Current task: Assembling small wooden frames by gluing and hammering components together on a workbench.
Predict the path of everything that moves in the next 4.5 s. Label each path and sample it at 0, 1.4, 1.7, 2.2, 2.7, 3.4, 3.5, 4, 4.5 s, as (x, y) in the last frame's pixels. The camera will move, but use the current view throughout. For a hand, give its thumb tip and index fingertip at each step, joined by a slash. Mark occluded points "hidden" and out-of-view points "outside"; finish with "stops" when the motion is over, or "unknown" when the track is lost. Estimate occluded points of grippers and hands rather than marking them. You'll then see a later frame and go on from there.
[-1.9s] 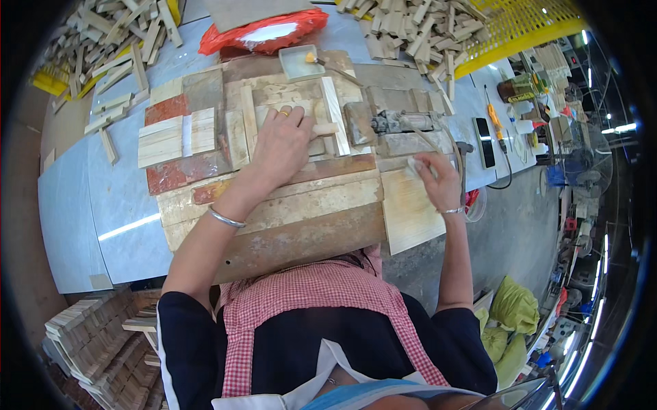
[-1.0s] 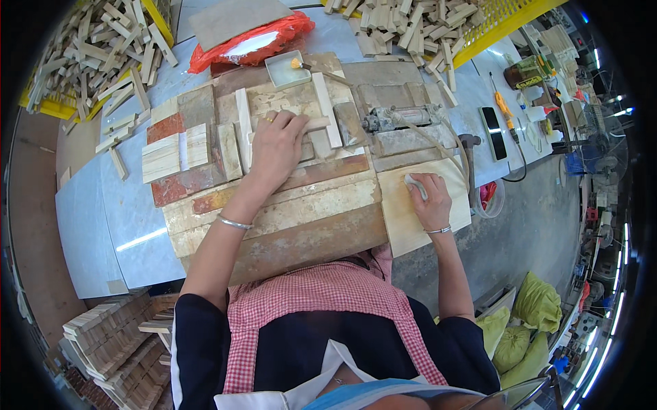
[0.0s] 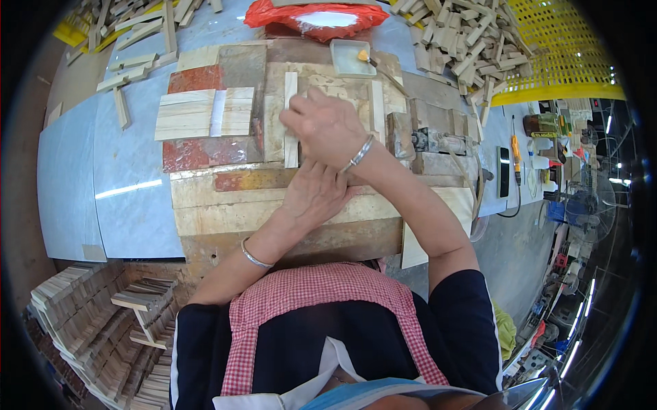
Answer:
claw hammer: (483, 181) (497, 164) (420, 144) (389, 129) (353, 116) (495, 187) (496, 186) (482, 168) hidden
H-shaped wooden frame: (334, 131) (334, 131) (334, 131) (334, 131) (334, 131) (334, 131) (338, 132) (346, 122) (133, 314)
left hand: (357, 190)/(342, 158) (351, 182)/(348, 135) (356, 183)/(349, 135) (355, 185)/(349, 136) (357, 186)/(347, 148) (368, 163)/(375, 130) (364, 166)/(373, 137) (360, 133)/(347, 121) (137, 302)/(130, 302)
right hand: (295, 131)/(295, 126) (483, 189)/(489, 177) (427, 176)/(440, 151) (395, 166)/(399, 139) (378, 155)/(377, 125) (486, 204)/(490, 196) (486, 202)/(491, 195) (476, 177)/(485, 171) (491, 158)/(499, 153)

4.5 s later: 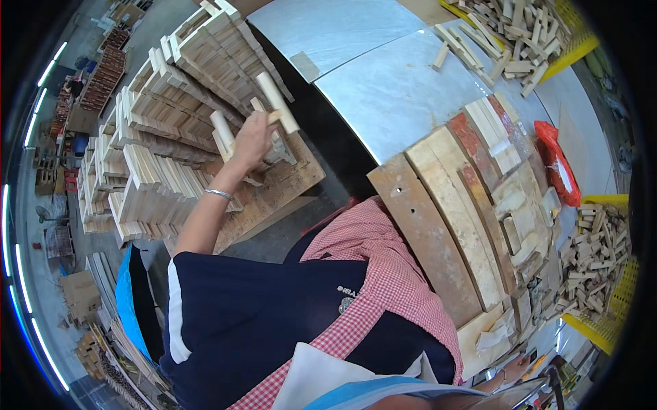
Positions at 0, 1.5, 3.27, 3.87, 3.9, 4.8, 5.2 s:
left hand: (277, 126)/(271, 118) (386, 128)/(380, 135) (492, 195)/(516, 194) (498, 214)/(511, 201) (498, 214)/(511, 201) (495, 275)/(516, 250) (495, 279)/(515, 255)
right hand: (523, 353)/(528, 355) (524, 186)/(532, 177) (521, 262)/(526, 250) (516, 258)/(518, 244) (516, 258)/(517, 244) (507, 140)/(509, 136) (495, 117)/(503, 109)

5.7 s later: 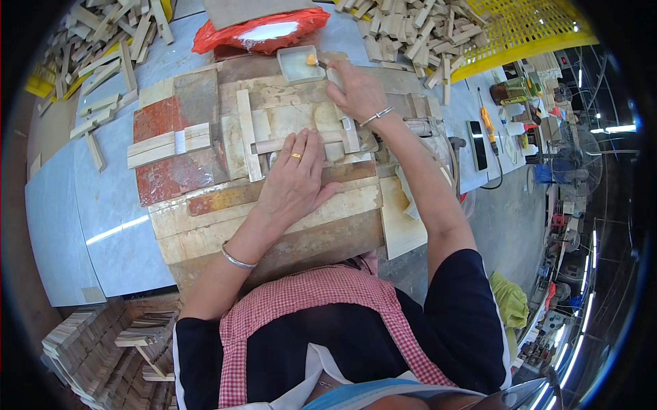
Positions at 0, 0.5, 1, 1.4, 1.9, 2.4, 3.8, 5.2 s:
white wiping cloth: (408, 197) (408, 197) (408, 197) (408, 197) (404, 168) (315, 104) (409, 185) (339, 116)
notched wooden side strip: (248, 135) (248, 135) (248, 135) (248, 135) (248, 135) (248, 135) (263, 71) (249, 135)
notched wooden crossbar: (298, 141) (299, 142) (297, 140) (291, 141) (292, 140) (292, 140) (302, 106) (296, 140)
notched wooden side strip: (343, 111) (345, 123) (343, 120) (337, 127) (337, 127) (337, 127) (351, 132) (336, 122)
left hand: (335, 184)/(318, 141) (336, 185)/(327, 140) (341, 190)/(350, 149) (333, 190)/(337, 150) (325, 185)/(315, 142) (326, 186)/(315, 144) (287, 102)/(298, 98) (324, 189)/(305, 149)
right hand: (328, 83)/(333, 64) (327, 93)/(330, 78) (336, 89)/(336, 79) (376, 124)/(376, 113) (400, 171)/(404, 159) (320, 109)/(318, 101) (397, 193)/(406, 176) (338, 122)/(337, 116)

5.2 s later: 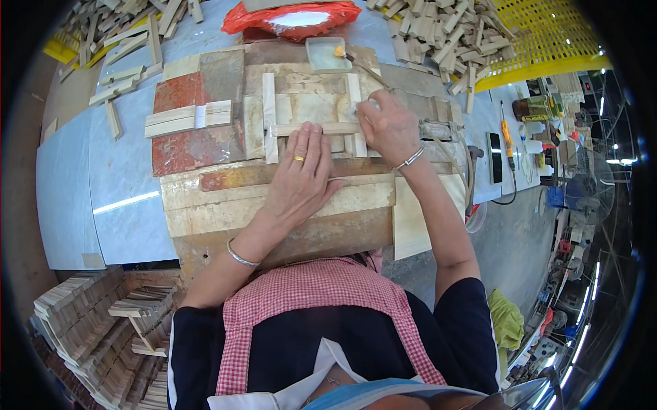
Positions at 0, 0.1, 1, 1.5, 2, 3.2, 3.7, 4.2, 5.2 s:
white wiping cloth: (360, 109) (330, 103) (428, 189) (423, 187) (433, 200) stops
claw hammer: (474, 161) (474, 161) (474, 161) (474, 161) (477, 163) (403, 126) (372, 130) (295, 126) (474, 164)
left hand: (338, 181)/(323, 138) (336, 182)/(323, 143) (327, 188)/(328, 158) (347, 177)/(345, 138) (348, 188)/(351, 149) (341, 176)/(332, 129) (342, 179)/(333, 132) (344, 180)/(333, 141) (342, 179)/(334, 138)
right hand: (359, 115)/(359, 110) (340, 108)/(339, 103) (431, 187)/(434, 182) (432, 184)/(435, 177) (472, 181)/(471, 179) (412, 168)/(421, 144) (391, 166)/(393, 140) (338, 158)/(328, 127) (470, 182)/(477, 175)

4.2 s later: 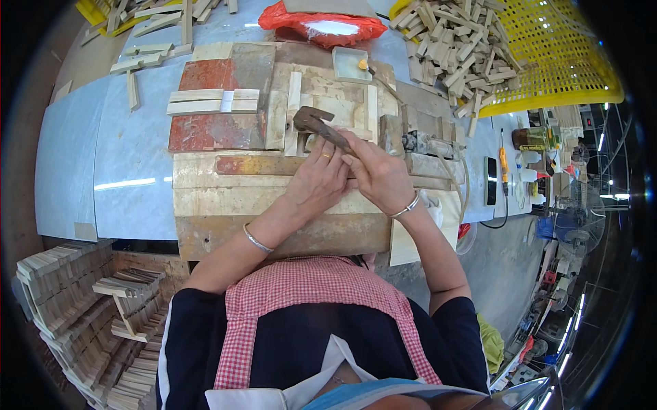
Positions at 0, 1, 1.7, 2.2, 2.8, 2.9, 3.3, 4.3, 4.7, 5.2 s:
claw hammer: (317, 125) (471, 186) stops
notched wooden side strip: (294, 111) (294, 111) (298, 113) (304, 126) (330, 146) (331, 150) (342, 170) (308, 212) (319, 207) (325, 213)
notched wooden crossbar: (336, 131) (336, 131) (339, 132) (346, 142) (368, 171) (370, 177) (377, 199) (353, 237) (356, 230) (372, 219)
notched wooden side strip: (372, 118) (372, 118) (372, 111) (370, 118) (414, 150) (419, 155) (427, 182) (411, 210) (413, 216) (421, 198)
left hand: (351, 184)/(347, 146) (350, 183)/(348, 142) (311, 197)/(316, 174) (300, 159)/(307, 144) (313, 172)/(324, 163) (320, 176)/(328, 170) (324, 193)/(331, 187) (309, 153)/(327, 173) (344, 159)/(338, 170) (331, 144)/(345, 152)
right hand: (351, 161)/(346, 131) (465, 203)/(472, 197) (347, 138)/(338, 125) (364, 143)/(351, 133) (382, 178)/(371, 162) (382, 183)/(373, 167) (358, 201)/(363, 180) (328, 246)/(336, 223) (334, 238)/(341, 221) (341, 223)/(345, 203)

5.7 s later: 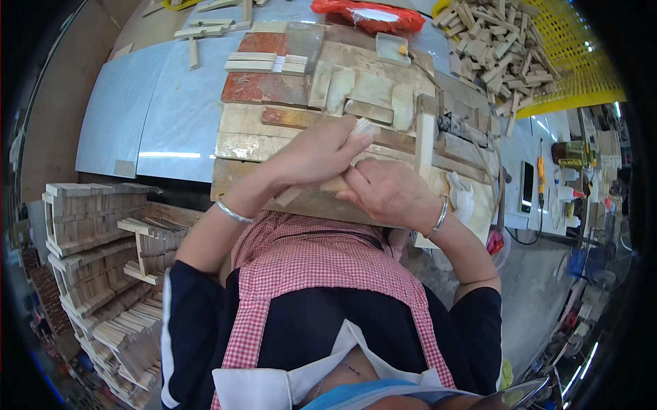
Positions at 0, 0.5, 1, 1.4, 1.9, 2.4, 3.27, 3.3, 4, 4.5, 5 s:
notched wooden side strip: (326, 162) (282, 131) (43, 148) hidden hidden hidden hidden hidden hidden hidden hidden
notched wooden crossbar: (370, 187) (386, 158) (388, 147) (382, 150) (426, 163) (415, 131) (376, 101) stops
notched wooden side strip: (424, 156) (423, 149) (438, 157) (448, 163) (460, 170) (458, 129) (417, 99) stops
notched wooden side strip: (265, 69) (265, 69) (265, 69) (265, 69) (270, 70) (273, 74) (339, 87) (339, 88) (336, 94) (336, 95) (335, 85)
left hand: (359, 127)/(351, 132) (271, 85)/(301, 87) (55, 149)/(41, 131) (45, 153)/(32, 146) (245, 65)/(235, 74) (242, 43)/(243, 40) (360, 54)/(357, 48) (361, 54)/(358, 48) (350, 60)/(350, 56) (350, 60)/(351, 56) (398, 145)/(395, 107)
right hand: (350, 192)/(360, 177) (372, 161)/(372, 143) (382, 149)/(377, 142) (373, 156)/(373, 142) (409, 161)/(417, 151) (400, 130)/(399, 111) (371, 105)/(365, 92) (371, 104)/(366, 92) (367, 108)/(362, 99) (371, 107)/(364, 99) (465, 139)/(466, 125)

